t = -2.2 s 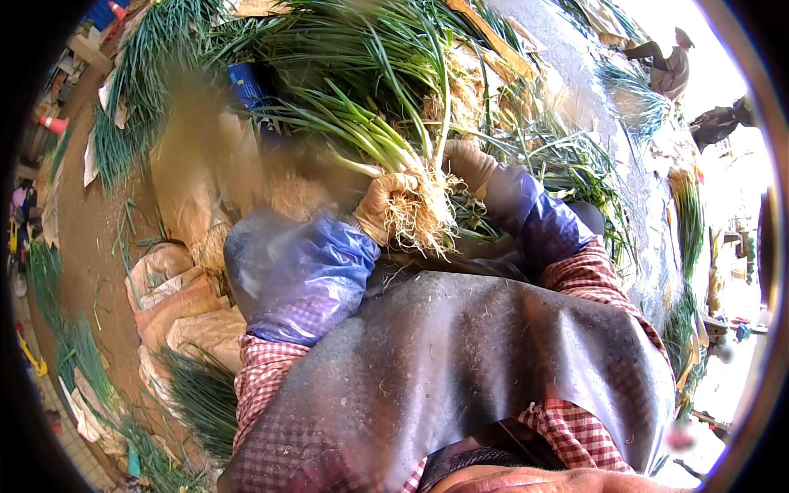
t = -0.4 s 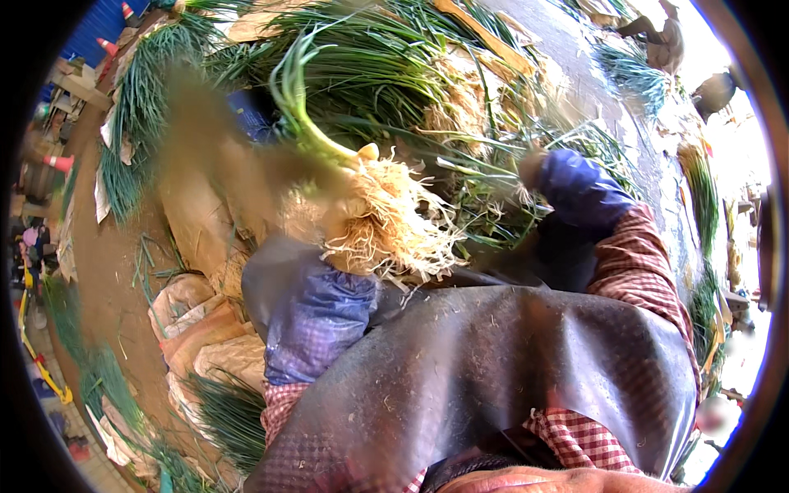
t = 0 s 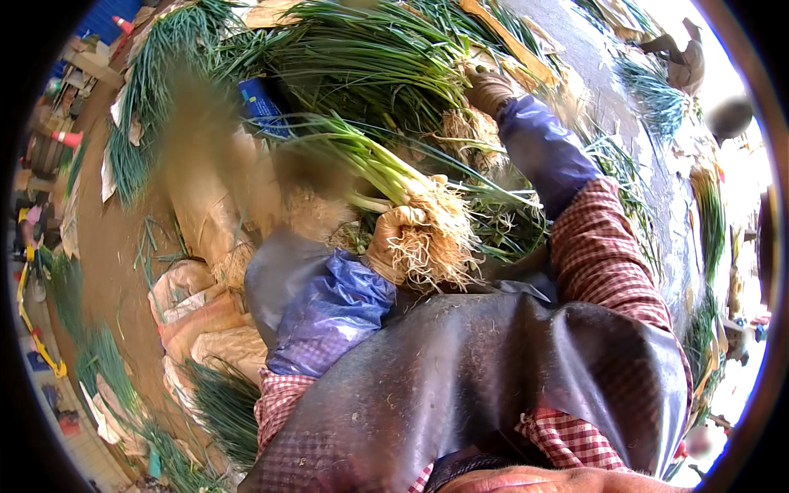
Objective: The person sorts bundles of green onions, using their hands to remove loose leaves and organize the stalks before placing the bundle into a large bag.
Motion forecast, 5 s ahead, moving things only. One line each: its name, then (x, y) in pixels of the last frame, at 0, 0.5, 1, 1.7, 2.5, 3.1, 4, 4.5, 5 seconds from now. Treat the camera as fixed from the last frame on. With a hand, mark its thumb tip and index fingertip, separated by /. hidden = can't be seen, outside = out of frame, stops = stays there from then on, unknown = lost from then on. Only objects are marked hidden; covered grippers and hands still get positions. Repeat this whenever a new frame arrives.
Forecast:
bundle of green onions with roots: (397, 185) (399, 180) (395, 181) (396, 179) (388, 181) (389, 181) (368, 185) (392, 184) (392, 191)
single green onion: hidden (434, 107) (453, 118) (469, 125) (478, 143) (430, 122) hidden hidden hidden
left hand: (418, 220)/(443, 180) (418, 207)/(438, 174) (423, 211)/(438, 188) (419, 201)/(430, 179) (405, 202)/(420, 190) (411, 202)/(427, 185) (357, 194)/(402, 161) (406, 220)/(437, 186) (405, 225)/(442, 189)
right hand: (471, 89)/(471, 74) (480, 128)/(474, 136) (452, 132)/(439, 135) (468, 136)/(460, 134) (438, 226)/(433, 219) (435, 179)/(415, 166) (566, 212)/(568, 204) (444, 107)/(455, 105) (523, 91)/(520, 89)

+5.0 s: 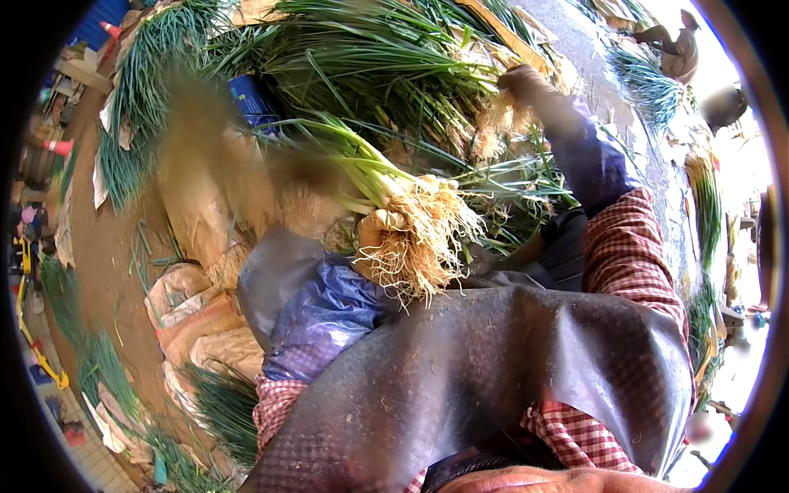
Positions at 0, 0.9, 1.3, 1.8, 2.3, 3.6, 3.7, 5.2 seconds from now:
bundle of green onions with roots: (382, 187) (393, 177) (375, 176) (377, 180) (380, 179) (402, 180) (389, 176) (397, 174)
single green onion: (456, 71) (481, 131) (411, 119) (413, 110) (438, 115) (462, 132) (443, 117) hidden
left hand: (396, 221)/(433, 183) (412, 203)/(431, 178) (391, 195)/(416, 171) (393, 209)/(419, 182) (391, 204)/(421, 177) (407, 207)/(425, 191) (396, 202)/(408, 184) (402, 203)/(424, 178)
right hand: (514, 81)/(510, 79) (453, 184)/(443, 172) (570, 133)/(556, 138) (428, 139)/(426, 140) (460, 201)/(455, 195) (485, 208)/(482, 201) (496, 219)/(488, 211) (576, 131)/(561, 124)

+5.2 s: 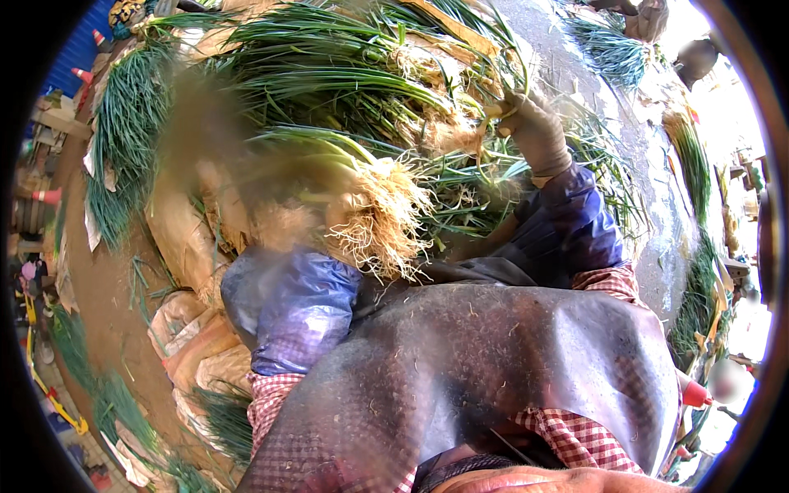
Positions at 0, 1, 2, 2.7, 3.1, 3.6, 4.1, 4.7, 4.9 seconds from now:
bundle of green onions with roots: (350, 173) (336, 192) (365, 182) (358, 181) (352, 182) (349, 178) (360, 174) (354, 167) (352, 172)
few green onion stalks: hidden (420, 13) (399, 112) (392, 111) (392, 116) (377, 107) (385, 104) (365, 101) (347, 104)
left hand: (357, 198)/(379, 172) (349, 219)/(381, 187) (379, 207)/(391, 188) (363, 204)/(380, 182) (356, 197)/(377, 174) (326, 196)/(373, 172) (362, 200)/(384, 181) (350, 201)/(378, 183) (342, 195)/(376, 179)
right hand: (522, 98)/(506, 96) (462, 42)/(465, 35) (415, 92)/(409, 101) (421, 148)/(417, 146) (416, 230)/(419, 230) (419, 181)/(417, 182) (395, 157)/(392, 160) (397, 214)/(389, 200) (413, 213)/(405, 193)

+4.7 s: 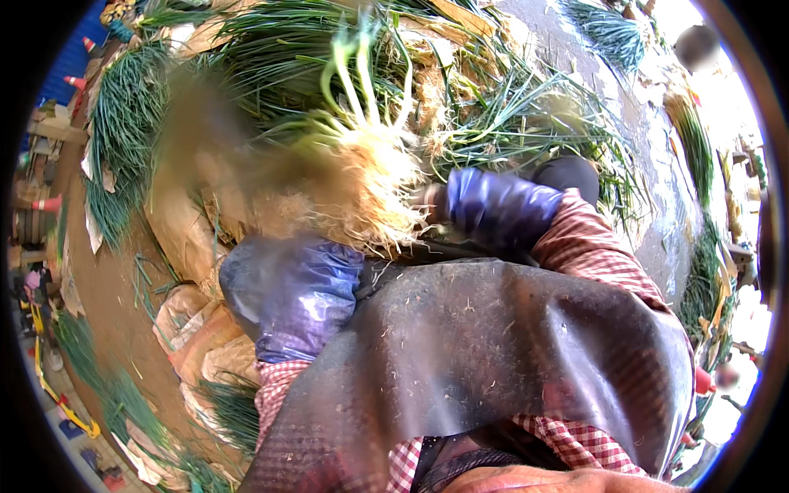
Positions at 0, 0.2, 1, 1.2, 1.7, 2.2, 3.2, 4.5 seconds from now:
bundle of green onions with roots: (351, 150) (349, 155) (359, 164) (354, 167) (373, 167) (374, 170) (367, 162) (356, 164)
few green onion stalks: (360, 84) (342, 87) (351, 88) (354, 83) (371, 85) (370, 93) hidden hidden
left hand: (348, 184)/(376, 166) (339, 179)/(374, 161) (362, 189)/(383, 168) (353, 199)/(372, 176) (378, 199)/(394, 185) (381, 201)/(396, 181) (372, 188)/(393, 167) (365, 189)/(386, 155)
right hand: (396, 197)/(388, 182) (413, 195)/(404, 175) (453, 103)/(443, 108) (521, 85)/(513, 88) (420, 136)/(408, 144) (412, 136)/(407, 146) (428, 175)/(431, 175) (516, 108)/(490, 133)

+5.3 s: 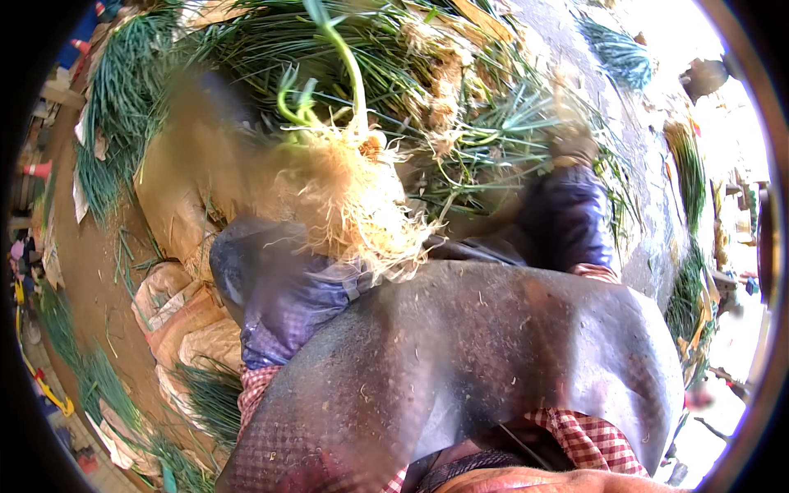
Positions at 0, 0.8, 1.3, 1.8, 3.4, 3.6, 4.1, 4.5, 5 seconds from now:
bundle of green onions with roots: (330, 154) (364, 158) (310, 191) (319, 190) (355, 151) (355, 146) (351, 148) (358, 150) (371, 143)
left hand: (368, 175)/(396, 153) (379, 190)/(404, 169) (315, 225)/(331, 191) (316, 223)/(341, 188) (376, 182)/(397, 155) (381, 177)/(396, 157) (364, 178)/(389, 154) (359, 186)/(387, 153) (367, 181)/(399, 151)
right hand: (577, 114)/(566, 117) (384, 134)/(369, 135) (375, 149)/(369, 117) (403, 64)/(393, 54) (413, 107)/(398, 118) (393, 105)/(368, 127) (393, 58)/(369, 67) (419, 120)/(406, 116) (417, 47)/(397, 50)

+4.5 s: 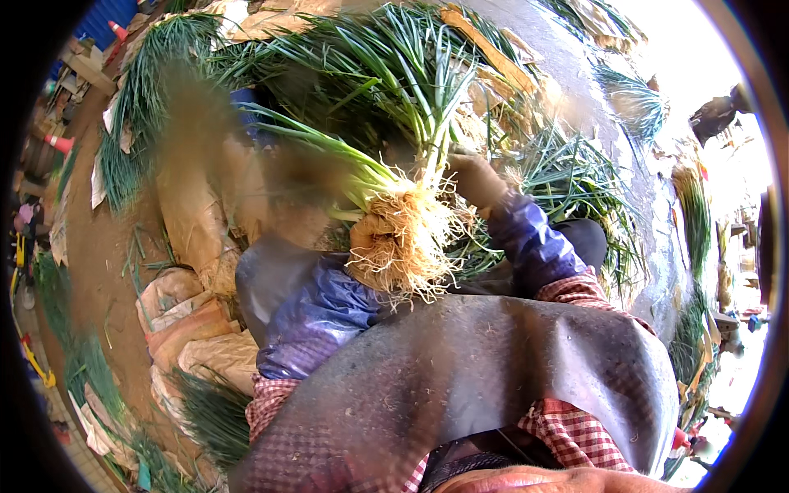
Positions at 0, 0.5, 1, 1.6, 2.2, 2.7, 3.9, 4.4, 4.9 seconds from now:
bundle of green onions with roots: (388, 192) (401, 188) (397, 188) (398, 189) (393, 186) (387, 185) (376, 177) (381, 181) (391, 186)
left hand: (387, 227)/(414, 197) (395, 223)/(426, 197) (381, 221)/(418, 201) (402, 221)/(428, 202) (399, 221)/(423, 199) (394, 214)/(418, 189) (395, 202)/(408, 188) (402, 205)/(411, 179) (387, 211)/(414, 181)
right hand: (445, 169)/(433, 163) (449, 99)/(429, 100) (448, 105)/(430, 108) (487, 117)/(487, 126) (464, 111)/(458, 108) (551, 160)/(527, 152) (433, 137)/(439, 141) (506, 172)/(494, 180) (463, 188)/(452, 169)

